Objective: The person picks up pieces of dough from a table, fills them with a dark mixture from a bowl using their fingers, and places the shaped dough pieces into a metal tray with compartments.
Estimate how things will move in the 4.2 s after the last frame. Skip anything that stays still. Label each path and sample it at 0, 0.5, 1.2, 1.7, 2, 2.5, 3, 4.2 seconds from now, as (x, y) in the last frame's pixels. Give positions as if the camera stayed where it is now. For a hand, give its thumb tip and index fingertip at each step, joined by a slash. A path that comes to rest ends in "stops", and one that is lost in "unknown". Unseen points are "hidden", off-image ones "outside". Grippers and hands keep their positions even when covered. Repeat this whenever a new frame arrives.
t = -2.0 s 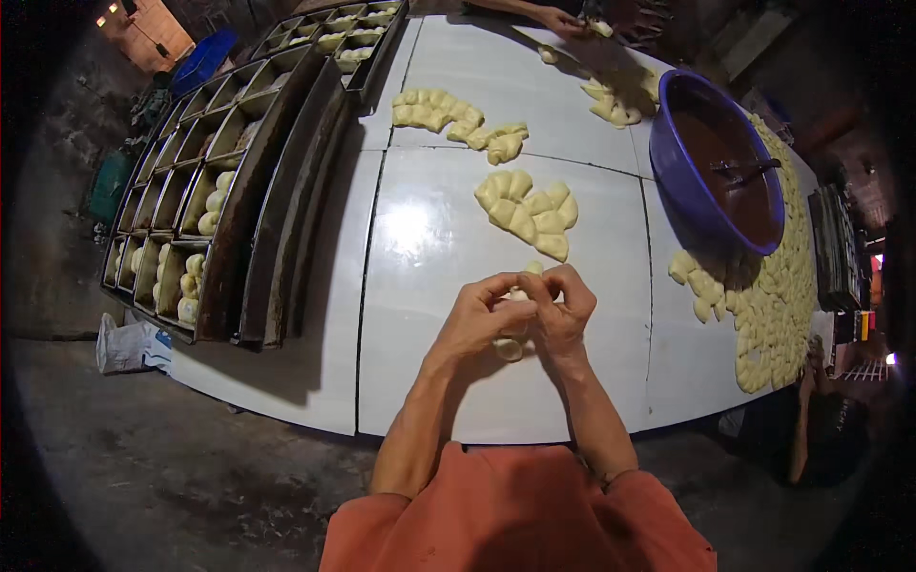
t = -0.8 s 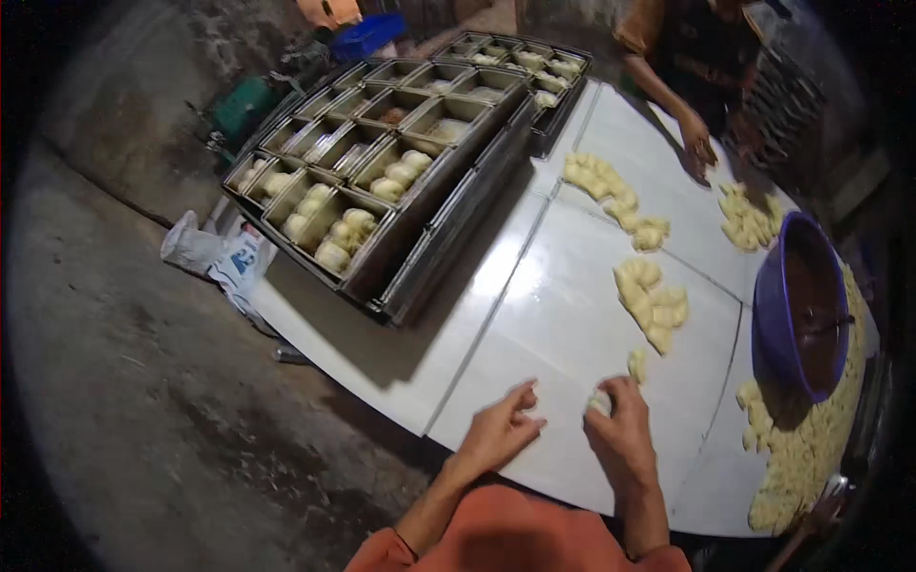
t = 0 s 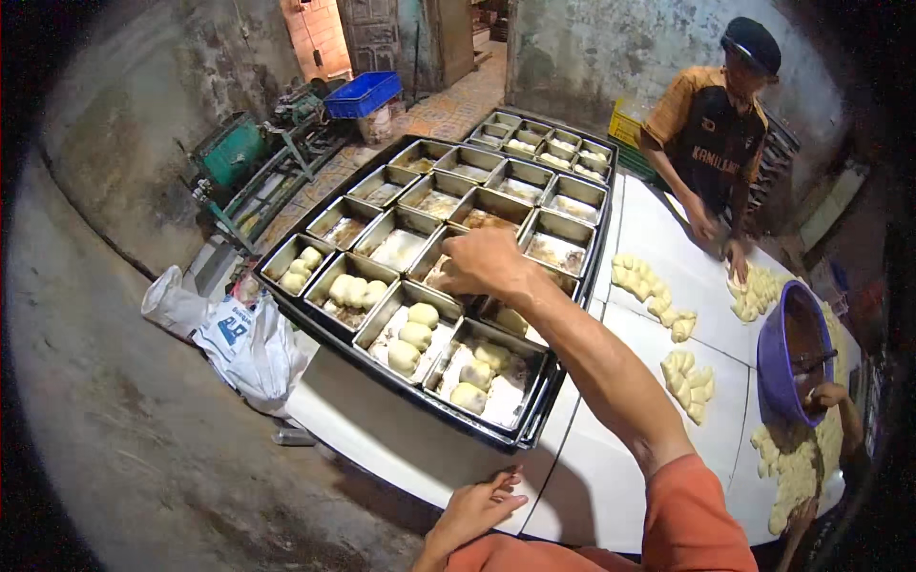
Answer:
row of three filled dough rolls: (447, 272) (484, 273) stops
small curled dough scrap: (698, 433) (698, 433) (687, 439) (647, 440) stops
pale dough piece: hidden hidden (705, 443) (703, 473) (717, 469) (744, 452) (775, 384) (710, 437)
left hand: (524, 503)/(517, 470) (557, 497)/(552, 470) (670, 438)/(674, 423) (696, 485)/(690, 463) (707, 466)/(701, 442) (737, 477)/(731, 443) (705, 466)/(701, 454) (695, 430)/(691, 427)
right hand: (444, 287)/(467, 260) (609, 331)/(621, 318) (705, 442)/(703, 435) (706, 472)/(704, 465) (710, 472)/(715, 464) (767, 441)/(766, 438) (773, 390)/(771, 386) (708, 448)/(723, 422)

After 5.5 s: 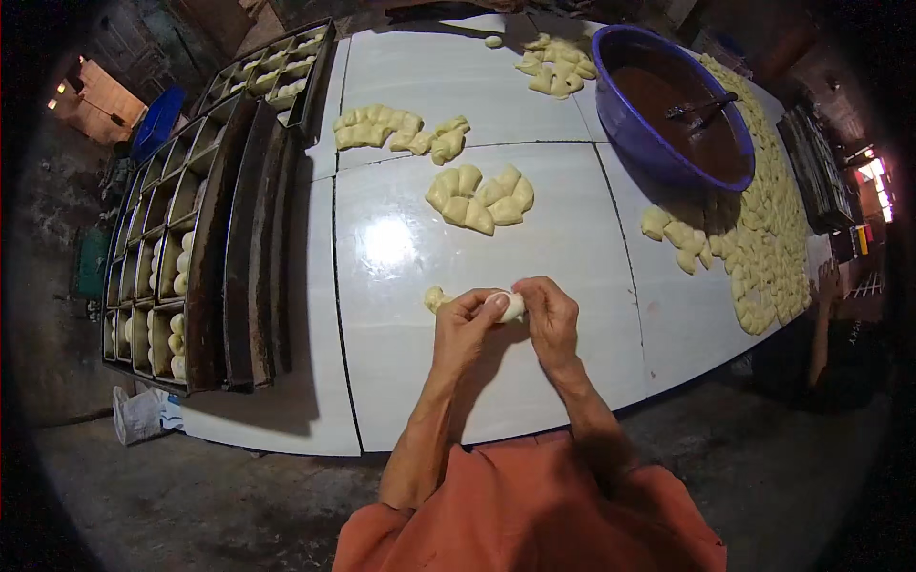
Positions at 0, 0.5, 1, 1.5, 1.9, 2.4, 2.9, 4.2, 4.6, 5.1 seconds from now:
pale dough piece: (654, 222) (654, 222) (650, 238) (498, 316) (517, 335) (531, 317) (598, 291) (676, 148) (575, 230) (519, 253)
left hand: (504, 301)/(511, 297) (513, 328)/(509, 311) (508, 323)/(497, 300) (488, 329)/(485, 314) (421, 351)/(417, 325) (517, 342)/(493, 308) (612, 300)/(591, 250) (604, 251)/(600, 239) (542, 232)/(553, 234) (516, 235)/(516, 230)
right hand: (513, 297)/(520, 287) (567, 284)/(568, 270) (651, 231)/(648, 224) (510, 322)/(501, 308) (513, 323)/(503, 323) (549, 312)/(532, 295) (593, 292)/(594, 281) (675, 128)/(669, 130) (592, 213)/(583, 203) (522, 245)/(523, 239)

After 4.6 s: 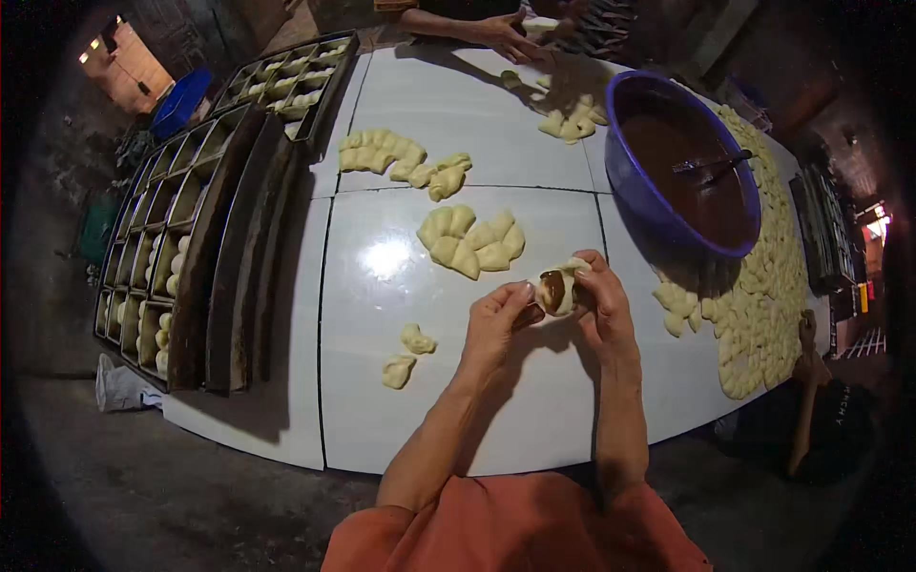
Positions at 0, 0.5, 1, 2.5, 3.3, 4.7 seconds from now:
pale dough piece: (558, 287) (500, 303) (493, 301) (487, 344) stops
pale dough piece: (398, 370) (398, 370) (398, 370) (463, 361) (690, 203) (662, 200)
left hand: (525, 285)/(538, 286) (498, 285)/(501, 279) (489, 301)/(495, 292) (443, 370)/(424, 331) (531, 335)/(525, 307) (562, 307)/(563, 296)
right hand: (579, 271)/(572, 260) (504, 296)/(506, 289) (497, 314)/(502, 295) (466, 369)/(463, 353) (684, 194)/(683, 196) (665, 177)/(660, 184)

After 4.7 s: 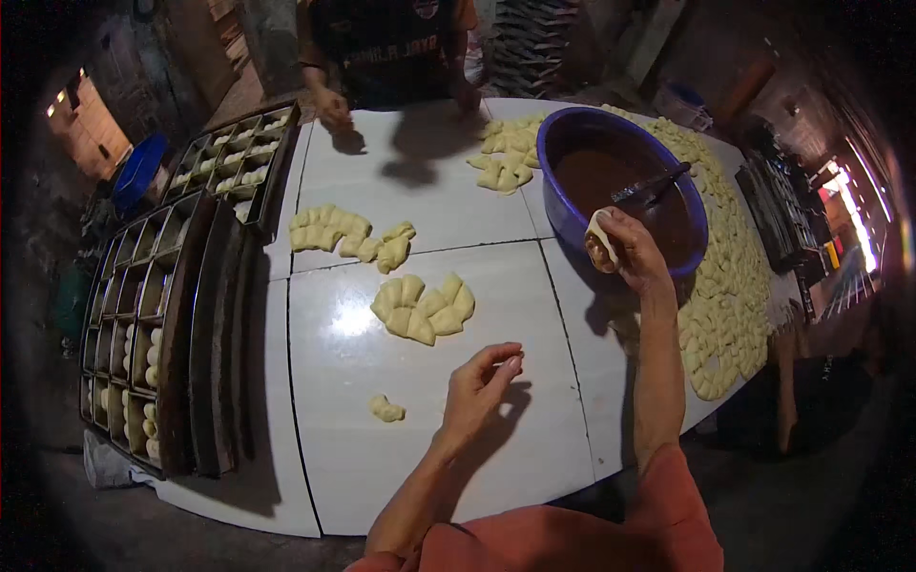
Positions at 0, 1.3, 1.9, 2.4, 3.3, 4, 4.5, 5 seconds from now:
pale dough piece: (456, 422) (456, 422) (456, 422) (456, 422) (420, 412) (194, 386) (110, 357) (110, 357)
pale dough piece: (450, 406) (450, 406) (450, 406) (450, 406) (417, 404) (195, 374) (112, 346) (112, 346)
pale dough piece: (603, 239) (448, 366) (458, 378) (449, 386) (418, 393) (198, 361) (114, 334) (114, 334)
left hand: (517, 361)/(518, 348) (441, 348)/(445, 341) (452, 377)/(461, 361) (419, 376)/(414, 358) (368, 472)/(367, 448) (245, 508)/(247, 492) (247, 505)/(245, 488) (347, 482)/(350, 456)
right hand: (603, 216)/(599, 222) (459, 381)/(447, 356) (457, 363)/(468, 363) (464, 388)/(461, 378) (417, 423)/(411, 390) (128, 348)/(142, 319) (103, 333)/(102, 304) (552, 349)/(563, 340)

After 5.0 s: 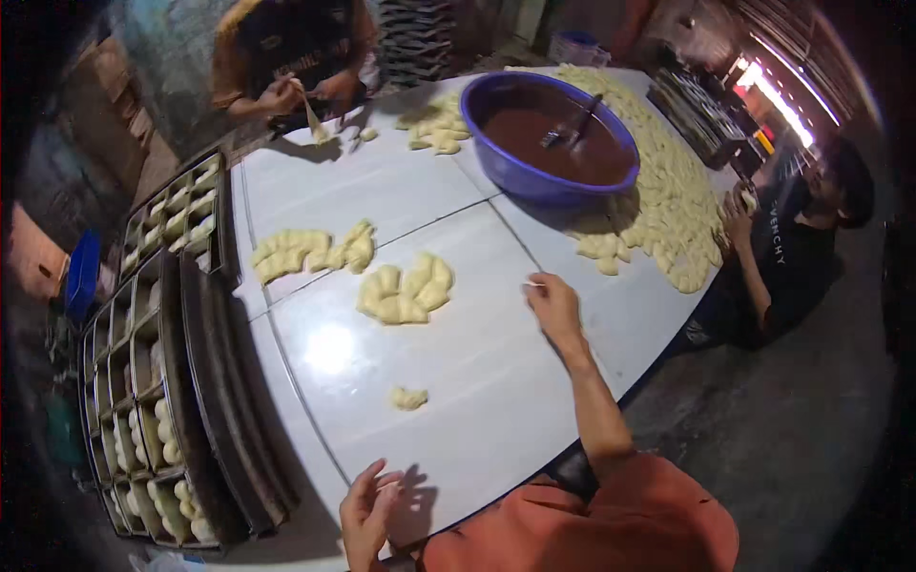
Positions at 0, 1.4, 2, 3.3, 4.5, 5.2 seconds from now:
clump of dough pieces: (601, 249) (372, 370) (327, 405) stops
pale dough piece: hidden (414, 360) (376, 353) (434, 348) (540, 160) (427, 357)
left hand: (394, 485)/(385, 461) (371, 369)/(351, 358) (371, 405)/(339, 384) (435, 351)/(397, 324) (462, 363)/(458, 353) (406, 368)/(410, 359)
right hand: (526, 290)/(532, 280) (416, 371)/(406, 348) (376, 357)/(379, 349) (439, 357)/(434, 337) (532, 158)/(531, 161) (437, 367)/(423, 330)

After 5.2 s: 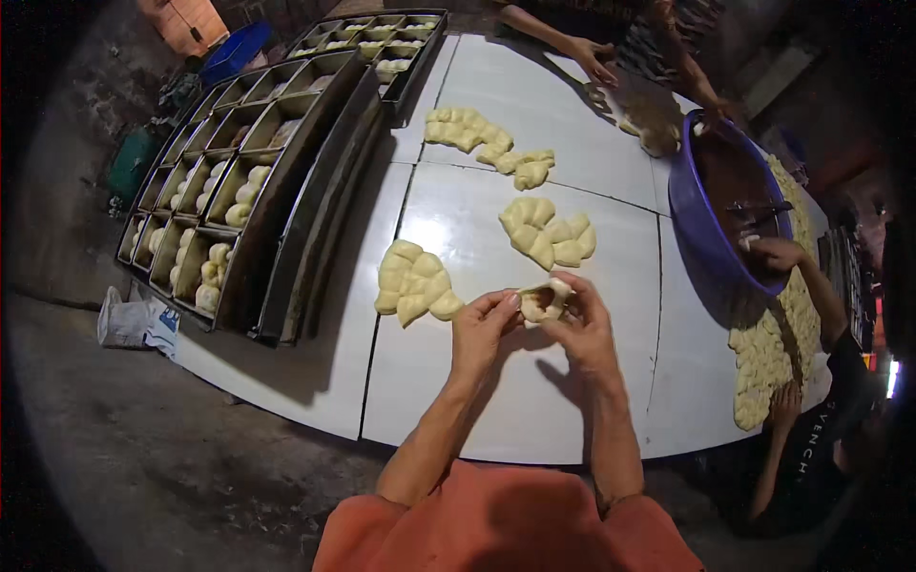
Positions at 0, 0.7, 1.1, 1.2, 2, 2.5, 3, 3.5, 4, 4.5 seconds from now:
pale dough piece: (542, 302) (509, 319) (502, 344) (510, 353) (509, 363) (508, 369) (508, 369) (508, 369) hidden hidden
pale dough piece: (447, 306) (447, 306) (447, 306) (447, 306) (444, 303) (548, 324) (586, 318) (729, 244) (719, 230) (590, 285)
left hand: (517, 296)/(523, 293) (506, 320)/(510, 309) (511, 341)/(517, 334) (509, 340)/(514, 338) (450, 351)/(450, 332) (489, 337)/(475, 307) (597, 316)/(581, 271) (618, 330)/(611, 304) (589, 326)/(584, 313) (572, 284)/(587, 283)
right hand: (545, 316)/(558, 277) (511, 340)/(514, 318) (514, 332)/(524, 334) (514, 335)/(519, 335) (447, 319)/(451, 294) (548, 321)/(541, 304) (584, 322)/(591, 313) (738, 234)/(732, 232) (715, 228)/(712, 235) (612, 267)/(601, 258)

